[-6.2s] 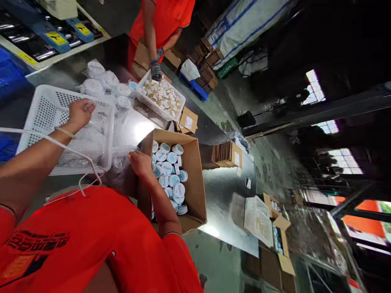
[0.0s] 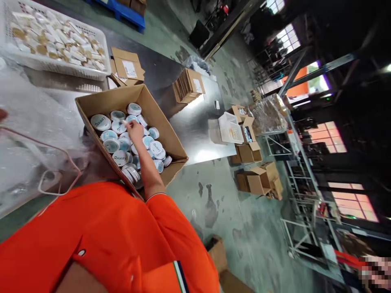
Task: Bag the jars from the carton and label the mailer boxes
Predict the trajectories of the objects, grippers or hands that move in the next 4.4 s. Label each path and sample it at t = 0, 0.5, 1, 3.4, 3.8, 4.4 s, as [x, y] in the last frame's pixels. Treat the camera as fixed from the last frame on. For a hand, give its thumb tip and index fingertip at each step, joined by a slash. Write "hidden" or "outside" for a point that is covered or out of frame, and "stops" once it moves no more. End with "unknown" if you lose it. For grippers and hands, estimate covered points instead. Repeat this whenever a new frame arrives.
white round jar: hidden [128, 112] [52, 122] hidden hidden hidden
white round jar: hidden hidden hidden hidden [126, 141] [62, 134]
clear plastic bag: hidden [67, 139] [57, 138] hidden hidden hidden
right hand: [125, 124]/[126, 125] [129, 124]/[128, 121] [64, 129]/[66, 122] [95, 123]/[95, 133] [128, 139]/[129, 136] [75, 142]/[75, 136]

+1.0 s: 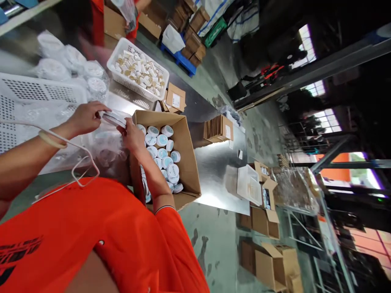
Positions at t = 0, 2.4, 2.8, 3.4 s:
white round jar: hidden hidden [151, 153] [114, 129]
left hand: [100, 118]/[110, 112] [108, 128]/[110, 123] [98, 132]/[104, 126] [103, 136]/[114, 127]
right hand: [118, 126]/[121, 122] [138, 130]/[134, 137] [153, 152]/[155, 150] [119, 138]/[120, 134]

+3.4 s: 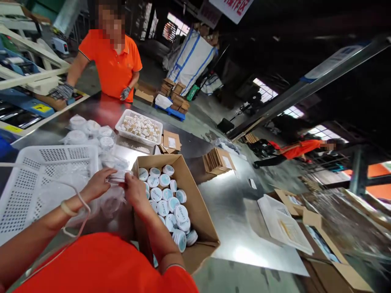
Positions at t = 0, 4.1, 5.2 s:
white round jar: hidden [178, 193] [110, 186]
left hand: [108, 184]/[118, 174] [97, 184]/[102, 180] [101, 191]/[105, 188]
right hand: [122, 184]/[124, 179] [174, 185]/[177, 184] [114, 178]/[115, 185]

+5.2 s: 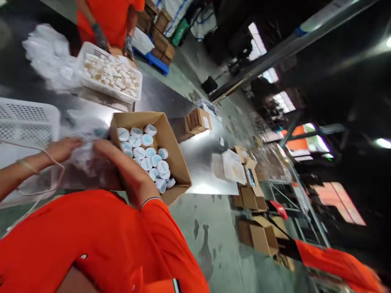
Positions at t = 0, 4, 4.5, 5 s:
clear plastic bag: hidden [82, 104] [88, 133] hidden
left hand: [77, 152]/[83, 149] [73, 101]/[79, 91] [74, 138]/[81, 135] [9, 131]/outside
right hand: [91, 139]/[93, 146] [114, 135]/[108, 132] [110, 149]/[108, 150] [109, 150]/[107, 151]

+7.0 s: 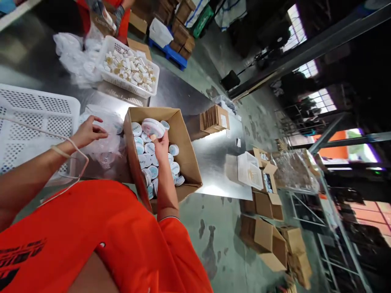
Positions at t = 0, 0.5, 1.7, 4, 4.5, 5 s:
white round jar: [153, 128] [109, 130] hidden hidden hidden hidden
white round jar: hidden hidden hidden [149, 117] [109, 107] [112, 135]
clear plastic bag: [104, 122] [104, 130] hidden hidden hidden hidden
clear plastic bag: hidden hidden [99, 113] [104, 119] [104, 120] [106, 140]
left hand: [109, 136]/[101, 124] [94, 130]/[97, 132] [90, 100]/[100, 97] [94, 128]/[95, 122] [97, 105]/[113, 97] [100, 133]/[108, 134]
right hand: [145, 135]/[150, 129] [113, 138]/[115, 133] [115, 117]/[110, 118] [148, 128]/[151, 119] [110, 115]/[115, 99] [119, 140]/[117, 141]

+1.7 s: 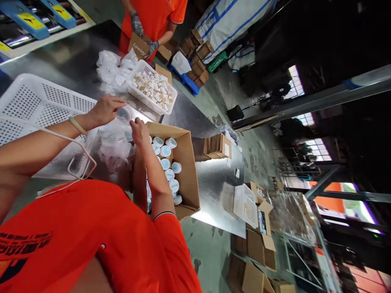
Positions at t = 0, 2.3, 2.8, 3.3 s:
white round jar: hidden [164, 133] [134, 119] [126, 142]
clear plastic bag: [122, 120] [126, 127] [125, 128] [120, 145]
left hand: [119, 109]/[127, 108] [116, 133]/[117, 128] [125, 115]/[139, 111] [117, 138]/[123, 140]
right hand: [135, 127]/[129, 126] [161, 143]/[165, 135] [133, 126]/[140, 113] [130, 147]/[128, 147]

